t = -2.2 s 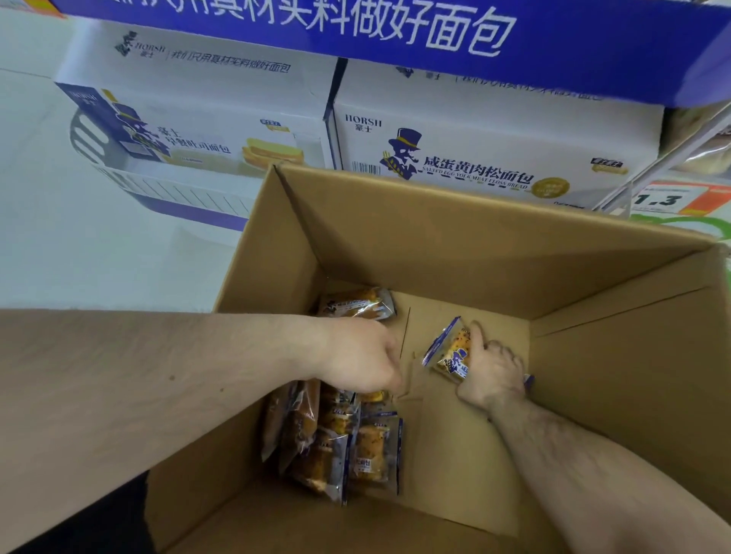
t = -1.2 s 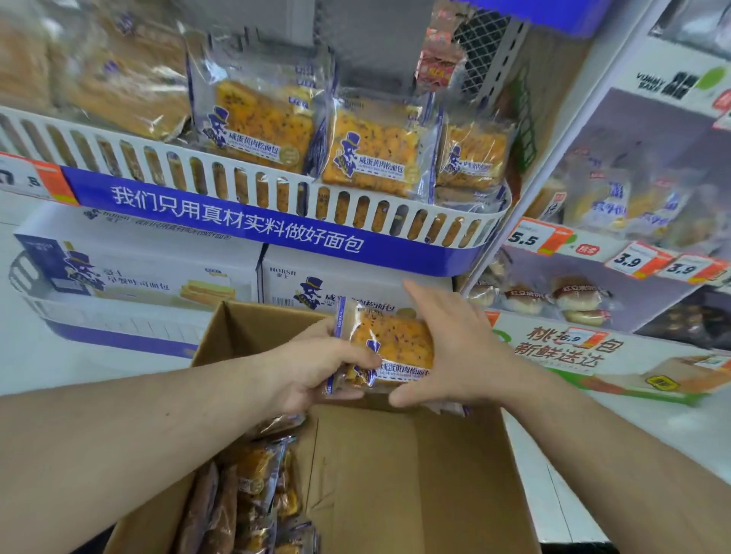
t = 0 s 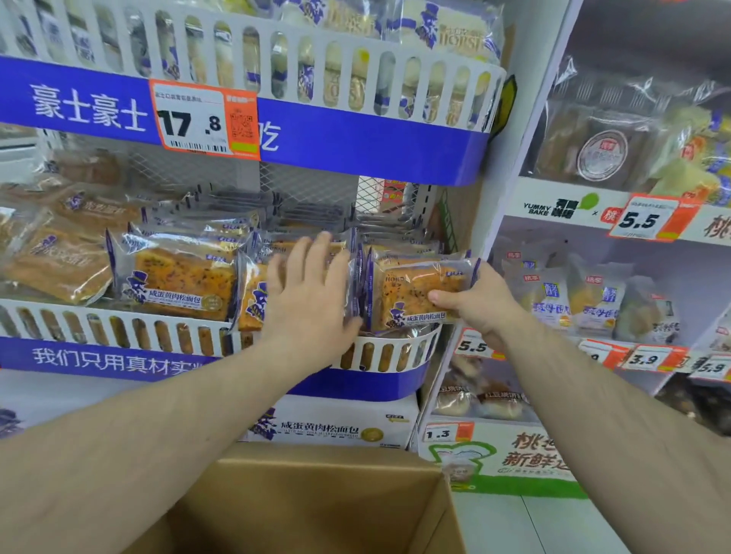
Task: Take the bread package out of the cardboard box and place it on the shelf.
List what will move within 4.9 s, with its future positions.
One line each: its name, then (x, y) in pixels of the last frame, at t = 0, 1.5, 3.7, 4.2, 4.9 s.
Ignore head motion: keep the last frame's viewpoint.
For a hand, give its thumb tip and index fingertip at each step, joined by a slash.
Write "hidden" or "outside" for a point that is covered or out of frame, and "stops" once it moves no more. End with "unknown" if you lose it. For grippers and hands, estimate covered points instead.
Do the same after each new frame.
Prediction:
left hand: (363, 308)/(342, 244) (272, 373)/(273, 312) outside unknown
right hand: (426, 300)/(438, 271) (295, 374)/(314, 320) outside outside outside

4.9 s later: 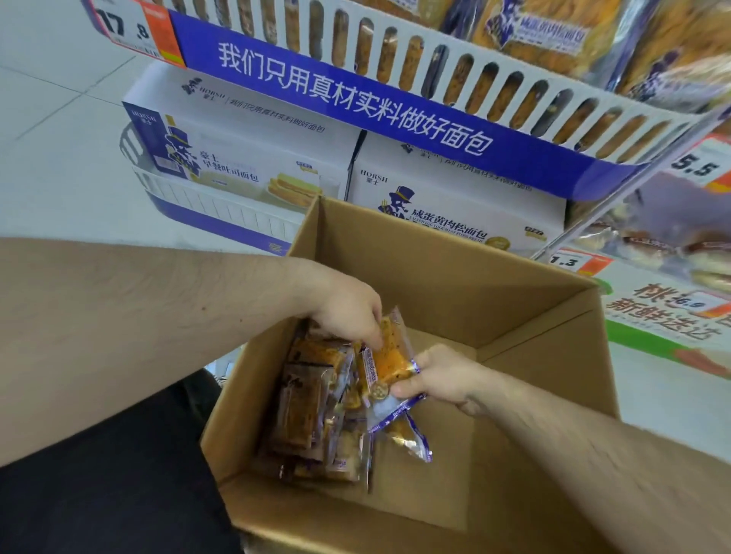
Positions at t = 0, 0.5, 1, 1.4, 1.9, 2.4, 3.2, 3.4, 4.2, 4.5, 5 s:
pair of bread packages: (388, 368) (500, 271) (489, 239) (496, 248) (453, 261) (382, 276) (354, 290) (367, 288) (427, 280) hidden hidden
orange bread package: hidden (295, 423) (295, 423) (295, 423) (295, 423) (295, 423) (301, 411) (357, 387) (556, 284) (532, 278) (531, 155)
left hand: (384, 344)/(371, 341) (436, 290)/(443, 308) (431, 262)/(436, 249) (425, 274)/(451, 265) (473, 263)/(475, 251) (410, 263)/(404, 261) (376, 279)/(367, 267) (394, 280)/(385, 267) (464, 286)/(448, 229) (460, 219)/(454, 235) (487, 182)/(440, 159)
right hand: (390, 397)/(395, 392) (564, 305)/(503, 266) (556, 287)/(490, 250) (562, 290)/(495, 243) (449, 305)/(438, 298) (428, 280)/(403, 297) (306, 396)/(310, 389) (384, 363)/(378, 360) (495, 231)/(454, 249) (473, 230)/(443, 249) (592, 163)/(521, 198)

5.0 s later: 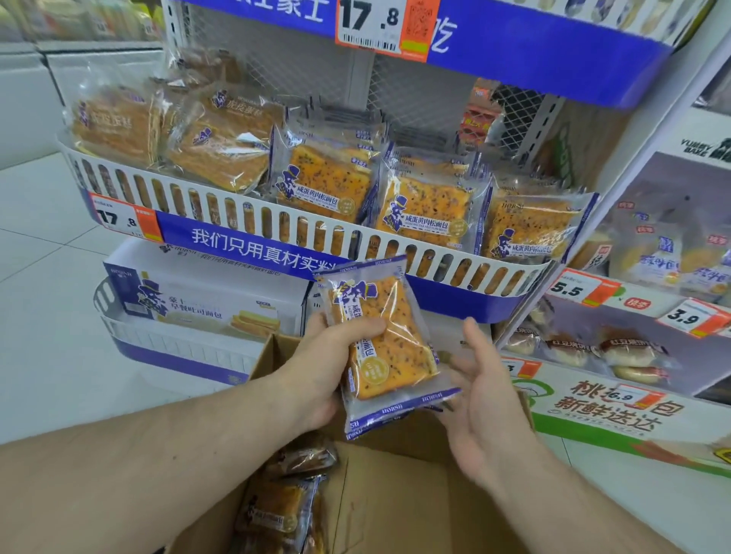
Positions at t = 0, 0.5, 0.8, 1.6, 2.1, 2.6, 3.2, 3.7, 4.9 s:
orange bread package: (383, 343) (379, 289) (409, 261) (376, 170) (356, 77) (346, 84) (346, 104) (344, 112) (344, 110)
left hand: (392, 331)/(364, 307) (385, 298)/(352, 272) (359, 248)/(359, 253) (349, 151)/(342, 181) (336, 74)/(327, 91) (321, 92)/(318, 78) (317, 59)/(314, 69) (312, 78)/(321, 98) (321, 78)/(305, 67)
right hand: (457, 318)/(429, 334) (381, 314)/(389, 297) (410, 287)/(422, 282) (395, 182)/(383, 191) (370, 84)/(366, 105) (350, 102)/(369, 92) (374, 96)/(378, 89) (366, 92)/(374, 92) (370, 111)/(390, 130)

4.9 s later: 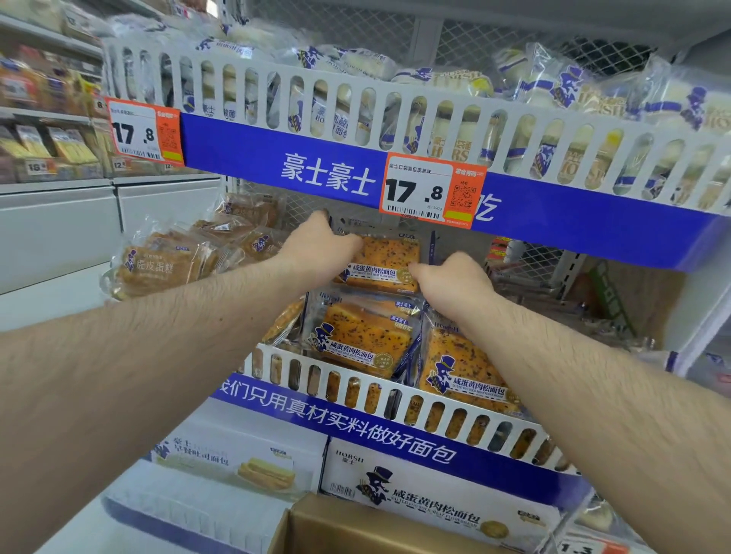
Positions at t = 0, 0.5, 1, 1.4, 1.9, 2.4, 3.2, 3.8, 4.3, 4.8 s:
left hand: (362, 235)/(346, 222) (416, 505)/(420, 478) outside outside outside outside outside outside outside outside/(375, 553)
right hand: (409, 262)/(429, 276) (416, 442)/(416, 463) outside outside outside outside outside outside outside outside

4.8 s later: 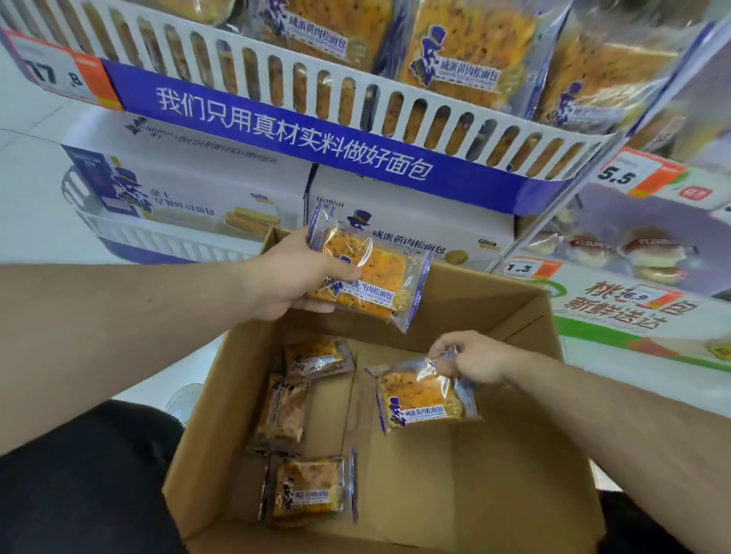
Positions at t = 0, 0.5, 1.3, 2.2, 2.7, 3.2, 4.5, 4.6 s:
pair of bread packages: (368, 272) (362, 255) hidden hidden hidden hidden hidden hidden
orange bread package: (423, 395) (458, 296) (444, 288) (474, 220) outside outside outside outside
left hand: (364, 274)/(351, 246) (383, 291)/(401, 260) (404, 212)/(422, 267) (460, 196)/(430, 200) outside outside outside outside
right hand: (438, 368)/(430, 364) (495, 273)/(471, 268) (460, 251)/(452, 266) (495, 224)/(483, 210) outside outside outside outside

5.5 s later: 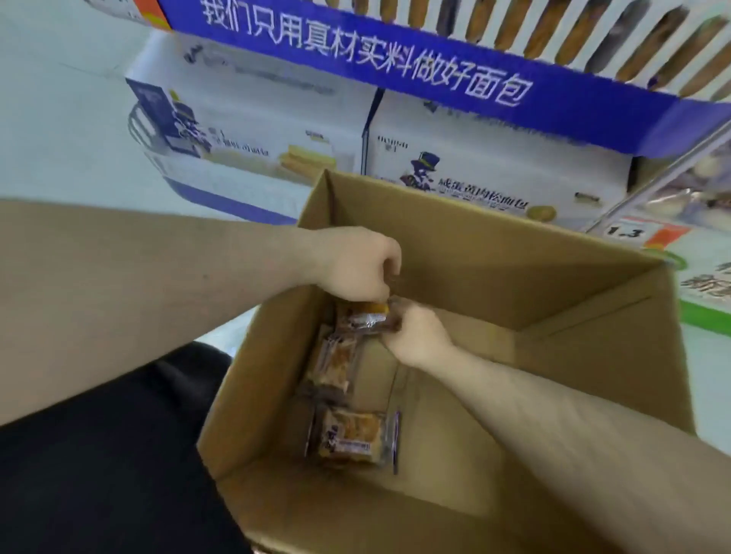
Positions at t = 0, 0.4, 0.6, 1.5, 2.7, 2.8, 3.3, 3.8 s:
pair of bread packages: (352, 436) (345, 444) (346, 438) (382, 374) (371, 234) (376, 236) (422, 236) (444, 231)
orange bread package: (368, 315) (368, 315) (368, 315) (368, 315) (377, 310) (381, 310) (413, 341) (683, 217)
left hand: (388, 291)/(396, 274) (388, 318)/(397, 306) (384, 314)/(391, 301) (390, 293)/(390, 273) (383, 255)/(369, 198) (384, 258)/(370, 206) (441, 253)/(413, 197) (454, 205)/(416, 196)
right hand: (385, 330)/(385, 332) (371, 456)/(370, 431) (368, 439)/(367, 427) (376, 381)/(370, 384) (387, 321)/(388, 337) (384, 312)/(383, 334) (420, 317)/(413, 321) (704, 230)/(707, 218)

